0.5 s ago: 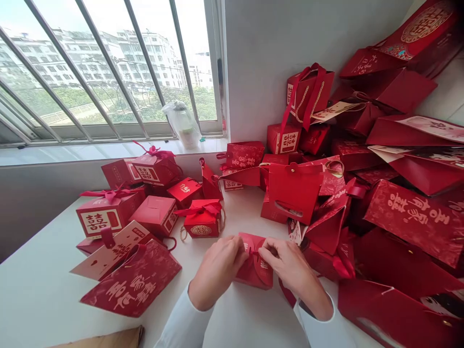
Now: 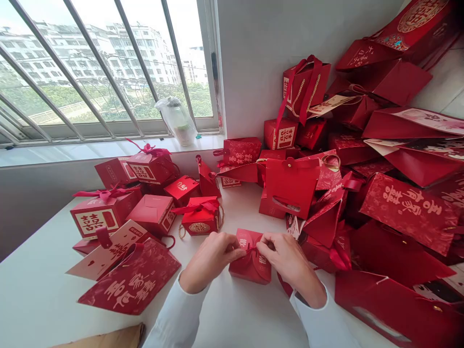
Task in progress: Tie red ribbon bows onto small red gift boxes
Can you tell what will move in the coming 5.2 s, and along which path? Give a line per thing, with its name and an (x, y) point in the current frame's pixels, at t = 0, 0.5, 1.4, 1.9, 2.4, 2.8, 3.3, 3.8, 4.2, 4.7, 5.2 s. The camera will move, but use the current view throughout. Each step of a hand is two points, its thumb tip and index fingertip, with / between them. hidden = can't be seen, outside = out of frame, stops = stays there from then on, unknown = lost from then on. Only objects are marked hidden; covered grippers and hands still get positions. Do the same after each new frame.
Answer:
red satin ribbon: (251, 249) (249, 256) (252, 256) (240, 259) (242, 259) (250, 253) (249, 251) (246, 245) (245, 245) (247, 246) (250, 243)
left hand: (243, 250)/(232, 262) (237, 263)/(229, 267) (247, 263)/(248, 262) (214, 278)/(215, 277) (236, 253)/(223, 265) (243, 255)/(228, 266) (249, 255)/(242, 261) (245, 253)/(239, 253) (246, 260)/(242, 254) (248, 259)/(247, 258) (252, 248)/(252, 247)
right hand: (263, 244)/(264, 257) (261, 247)/(266, 261) (263, 246)/(267, 261) (262, 247)/(268, 261) (262, 246)/(265, 260) (262, 245)/(266, 259) (261, 240)/(263, 253) (257, 235)/(260, 246) (255, 237)/(257, 246) (257, 238)/(258, 248) (257, 238)/(260, 248)

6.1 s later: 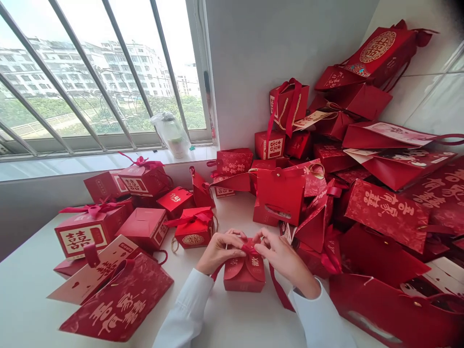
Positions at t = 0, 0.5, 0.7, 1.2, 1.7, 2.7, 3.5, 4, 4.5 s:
small red gift box with rounded flaps: (244, 267) (250, 267) (251, 266) (250, 267) (251, 267) (252, 269) (246, 276) (243, 278) (242, 279)
red satin ribbon: (249, 248) (252, 248) (251, 249) (248, 251) (245, 257) (254, 253) (256, 254) (238, 250) (248, 253)
left hand: (249, 254)/(248, 252) (252, 257)/(251, 255) (253, 257)/(243, 246) (253, 260)/(240, 250) (241, 264)/(230, 268) (254, 262)/(257, 260) (253, 265)/(246, 248) (252, 260)/(245, 255) (246, 253)/(246, 256)
right hand: (258, 244)/(255, 245) (260, 248)/(257, 249) (259, 251)/(257, 252) (253, 256)/(249, 250) (257, 250)/(253, 250) (261, 247)/(257, 241) (264, 246)/(260, 237) (242, 244)/(232, 249) (256, 266)/(239, 258)

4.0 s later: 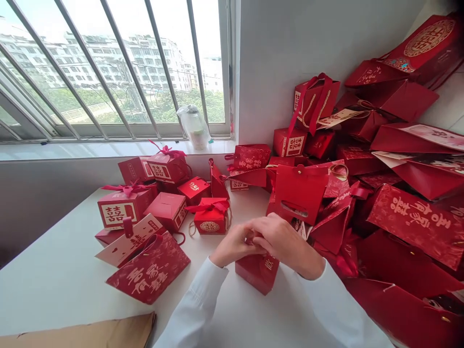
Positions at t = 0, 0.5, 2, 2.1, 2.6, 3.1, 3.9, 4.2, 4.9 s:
red satin ribbon: (254, 240) (264, 244) (266, 244) (265, 245) (262, 248) (265, 245) (259, 243) stops
left hand: (266, 251)/(260, 246) (260, 244)/(260, 247) (260, 242)/(261, 244) (261, 241)/(261, 244) (261, 242)/(261, 244) (266, 238)/(260, 243) (258, 236)/(260, 229) (257, 239)/(260, 231) (258, 247)/(258, 226)
right hand: (258, 235)/(248, 238) (273, 255)/(257, 246) (282, 243)/(279, 253) (266, 244)/(269, 253) (264, 248)/(264, 257) (269, 248)/(265, 251) (267, 244)/(263, 250) (266, 244)/(264, 251) (265, 243)/(265, 246)

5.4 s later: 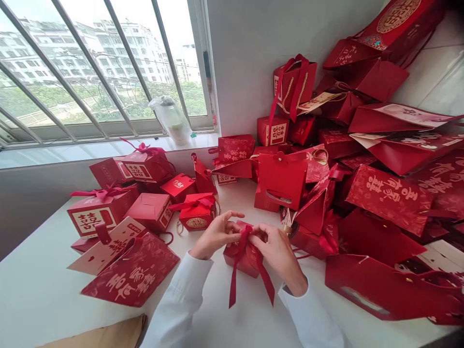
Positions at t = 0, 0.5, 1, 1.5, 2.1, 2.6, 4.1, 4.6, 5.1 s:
left hand: (247, 237)/(245, 219) (248, 233)/(247, 220) (246, 236)/(247, 218) (246, 240)/(250, 239) (248, 227)/(253, 231) (249, 228)/(247, 219) (241, 236)/(243, 222) (242, 235)/(242, 220) (239, 231)/(235, 217)
right hand: (253, 235)/(248, 239) (253, 237)/(252, 243) (253, 234)/(252, 239) (249, 231)/(241, 234) (254, 237)/(247, 242) (251, 235)/(247, 239) (249, 234)/(249, 241) (250, 233)/(243, 225) (253, 230)/(247, 235)

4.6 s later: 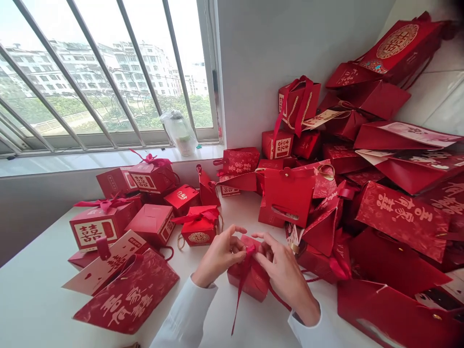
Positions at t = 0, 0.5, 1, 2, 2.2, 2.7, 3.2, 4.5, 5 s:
small red gift box with rounded flaps: (249, 270) (249, 268) (250, 267) (253, 273) (254, 274) (256, 275) stops
red satin ribbon: (249, 253) (248, 251) (247, 255) (251, 264) (252, 262) (255, 263) (254, 263) (252, 265) (252, 261)
left hand: (248, 253)/(247, 236) (244, 249)/(240, 232) (237, 247)/(234, 239) unknown
right hand: (257, 251)/(249, 242) (260, 248)/(252, 253) (270, 250)/(262, 254) (264, 259)/(258, 247) (264, 254)/(259, 243) (264, 246)/(262, 239) (262, 248)/(260, 240) (262, 248)/(271, 260) (259, 252)/(269, 264)

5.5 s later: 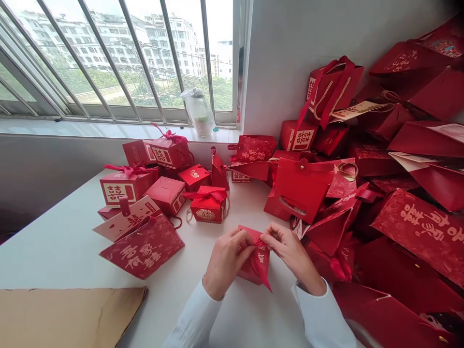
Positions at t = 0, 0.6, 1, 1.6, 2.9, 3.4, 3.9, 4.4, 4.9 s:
left hand: (250, 245)/(251, 250) (239, 253)/(233, 264) (240, 245)/(235, 238) (254, 245)/(251, 239) (242, 238)/(249, 230) (242, 232)/(248, 232) (236, 235)/(244, 234) (237, 236)/(245, 235) (243, 239)/(248, 239)
right hand: (260, 233)/(270, 244) (258, 236)/(270, 244) (255, 237)/(269, 246) (258, 232)/(269, 242) (258, 238)/(259, 234) (259, 238)/(260, 232) (269, 253)/(274, 233) (271, 281)/(252, 274) (272, 283)/(252, 274)

